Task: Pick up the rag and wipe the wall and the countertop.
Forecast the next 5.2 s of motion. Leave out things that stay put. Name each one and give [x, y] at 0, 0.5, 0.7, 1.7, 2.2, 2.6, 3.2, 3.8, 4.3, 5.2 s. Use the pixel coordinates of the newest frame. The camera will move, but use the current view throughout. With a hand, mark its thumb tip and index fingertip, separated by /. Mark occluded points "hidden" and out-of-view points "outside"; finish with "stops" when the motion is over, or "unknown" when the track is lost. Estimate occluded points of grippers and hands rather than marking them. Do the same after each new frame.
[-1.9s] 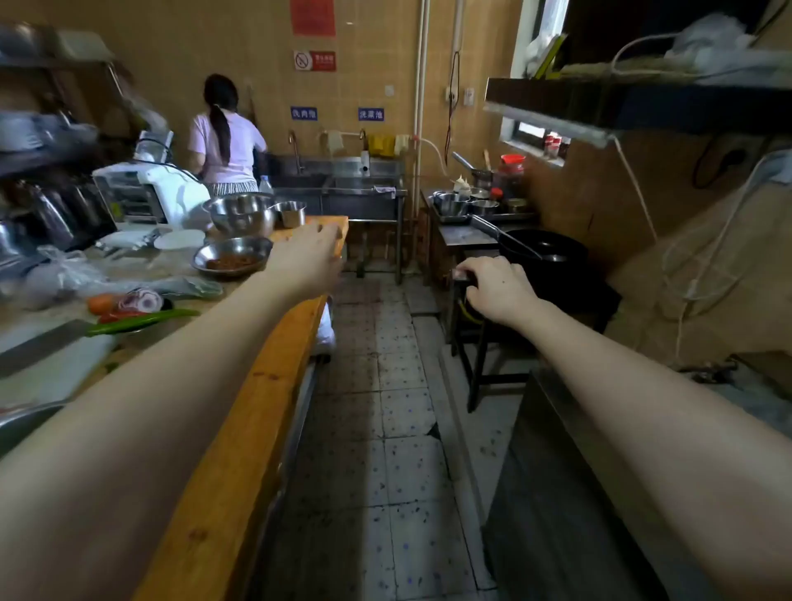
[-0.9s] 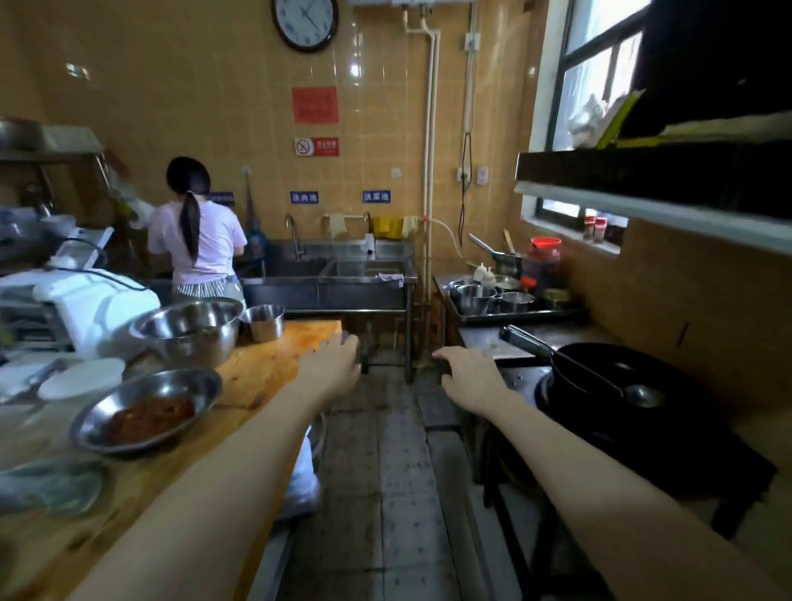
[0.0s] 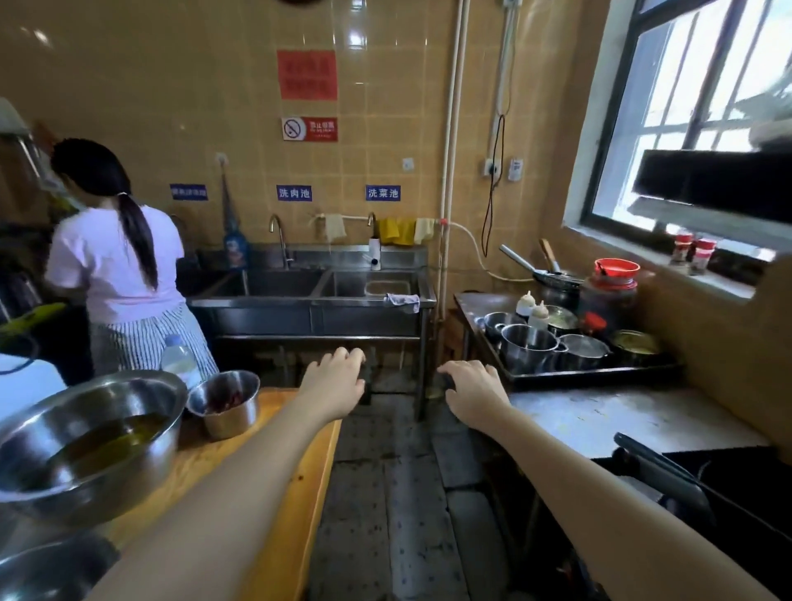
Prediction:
gray rag: [402, 301] [402, 301] [402, 301] [402, 301] [402, 301] [400, 298] [399, 299] [447, 288] [469, 316] [513, 361]
left hand: [362, 375]/[361, 357] [384, 310]/[382, 301] [390, 285]/[388, 279] [378, 266]/[377, 265] [378, 277]/[377, 277] [380, 284]/[380, 284] [386, 277]/[388, 277] [440, 271]/[444, 271] [470, 286]/[478, 286] [538, 315]/[547, 317]
right hand: [452, 386]/[438, 364] [449, 320]/[440, 306] [448, 289]/[439, 277] [416, 274]/[413, 268] [407, 286]/[403, 280] [398, 298]/[395, 293] [397, 294]/[398, 291] [450, 279]/[453, 277] [469, 302]/[475, 301] [515, 347]/[519, 343]

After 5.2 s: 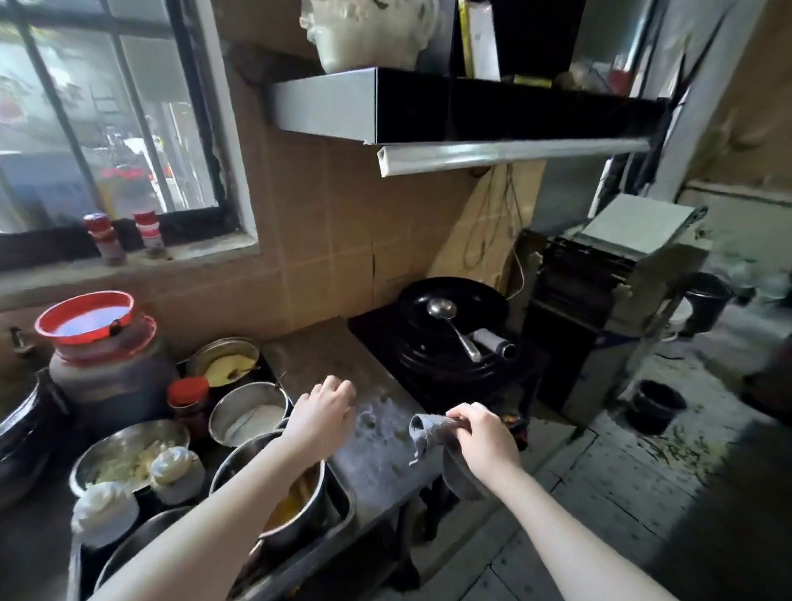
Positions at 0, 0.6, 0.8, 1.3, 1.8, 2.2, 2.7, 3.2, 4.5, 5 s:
gray rag: [443, 446] [419, 362] [418, 322] [408, 291] [414, 276] [430, 270] [411, 255] [388, 246] [366, 219] [370, 196]
left hand: [352, 402]/[350, 392] [333, 336]/[332, 326] [335, 312]/[332, 304] [354, 289]/[344, 284] [350, 287]/[342, 282] [387, 268]/[378, 266] [380, 261]/[370, 262] [380, 267]/[372, 267] [376, 272]/[364, 273] [382, 271]/[370, 271]
right hand: [457, 425]/[442, 421] [424, 340]/[417, 335] [421, 300]/[415, 294] [410, 271]/[404, 268] [418, 255]/[413, 253] [437, 250]/[429, 247] [419, 237]/[415, 233] [387, 228]/[387, 233] [380, 220]/[365, 208] [385, 209]/[372, 192]

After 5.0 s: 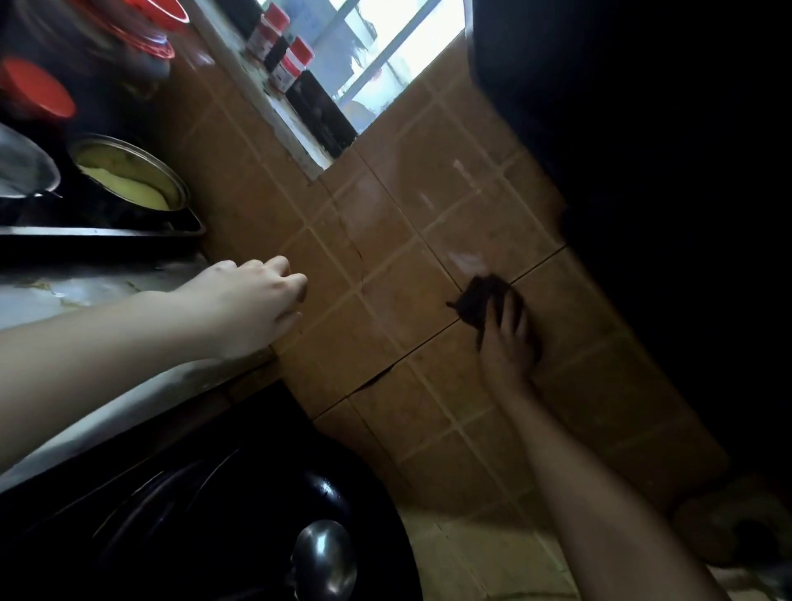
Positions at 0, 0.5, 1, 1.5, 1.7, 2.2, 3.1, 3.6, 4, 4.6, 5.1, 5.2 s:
gray rag: [485, 305] [503, 404] [524, 376] [455, 449] [478, 361] [401, 440] [383, 330] [390, 377] [449, 199] [388, 368] [453, 238] [410, 307]
left hand: [311, 305]/[307, 288] [365, 353]/[366, 327] [380, 385]/[378, 361] [343, 383]/[337, 362] [348, 385]/[343, 363] [326, 368]/[321, 350] [277, 313]/[273, 293] [266, 316]/[265, 299] [285, 290]/[280, 278] [317, 317]/[322, 300] [331, 332]/[332, 316] [330, 339]/[331, 321]
right hand: [478, 338]/[492, 300] [514, 455]/[511, 407] [531, 413]/[538, 368] [472, 466]/[453, 433] [489, 395]/[493, 352] [414, 449]/[397, 428] [404, 342]/[388, 319] [410, 391]/[396, 369] [450, 238]/[449, 195] [406, 381]/[387, 367] [461, 264]/[454, 236] [428, 324]/[413, 304]

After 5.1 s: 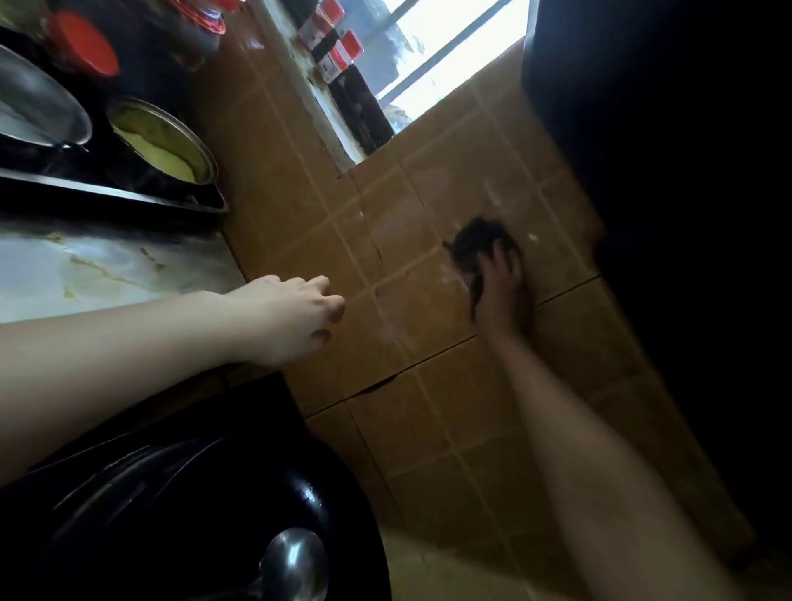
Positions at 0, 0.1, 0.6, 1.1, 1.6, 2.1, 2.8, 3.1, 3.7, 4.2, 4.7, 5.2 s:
gray rag: [479, 250] [424, 316] [414, 420] [483, 406] [490, 520] [544, 386] [524, 288] [466, 236] [403, 303] [415, 237] [372, 362] [365, 432]
left hand: [338, 329]/[342, 312] [336, 336]/[340, 317] [351, 378]/[355, 357] [386, 425]/[391, 405] [388, 450]/[394, 425] [385, 409]/[387, 391] [335, 331]/[343, 316] [292, 261]/[297, 255] [220, 249]/[235, 241] [132, 200]/[151, 199] [80, 198]/[108, 199] [138, 281]/[185, 277]
right hand: [484, 279]/[480, 249] [440, 337]/[427, 313] [438, 441]/[416, 418] [505, 440]/[488, 406] [541, 587]/[504, 546] [560, 437]/[554, 382] [544, 319]/[540, 271] [484, 256]/[480, 214] [423, 326]/[411, 288] [429, 252]/[425, 232] [388, 372]/[376, 350] [412, 486]/[389, 405]

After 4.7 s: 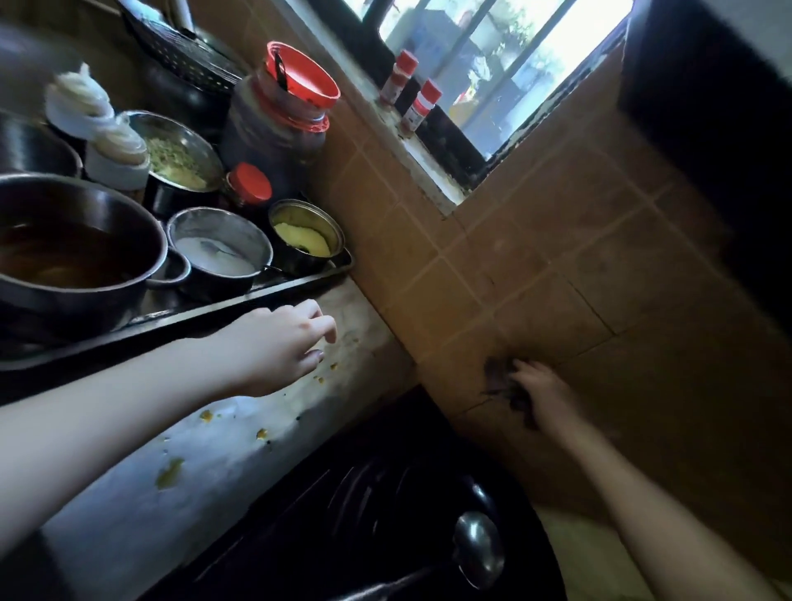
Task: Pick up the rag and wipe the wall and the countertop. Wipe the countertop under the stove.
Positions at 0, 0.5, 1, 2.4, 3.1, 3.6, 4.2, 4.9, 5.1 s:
gray rag: [507, 384] [529, 462] outside outside outside outside outside outside outside
left hand: [330, 346]/[336, 336] [399, 414]/[411, 396] outside outside outside outside outside outside outside
right hand: [524, 393]/[508, 373] [575, 501]/[543, 440] outside outside outside outside outside outside outside

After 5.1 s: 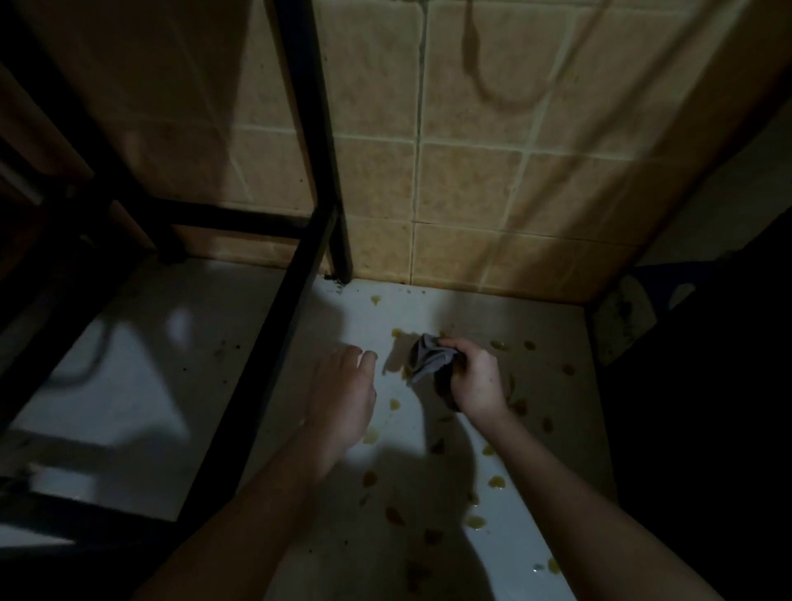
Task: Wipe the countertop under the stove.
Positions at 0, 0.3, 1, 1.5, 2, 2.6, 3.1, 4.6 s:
gray rag: [432, 362] [409, 336] [377, 311] [379, 307] [423, 306] [524, 332] [485, 334] [527, 395]
left hand: [369, 379]/[376, 359] [356, 356]/[360, 335] [349, 381]/[343, 353] [347, 408]/[344, 393] [363, 411]/[360, 377] [383, 396]/[391, 377] [376, 361]/[380, 348] [357, 443]/[360, 421]
right hand: [455, 363]/[440, 342] [428, 330]/[413, 313] [384, 321]/[381, 303] [378, 323]/[371, 303] [432, 325]/[423, 305] [531, 351]/[526, 330] [491, 354]/[484, 334] [523, 419]/[516, 395]

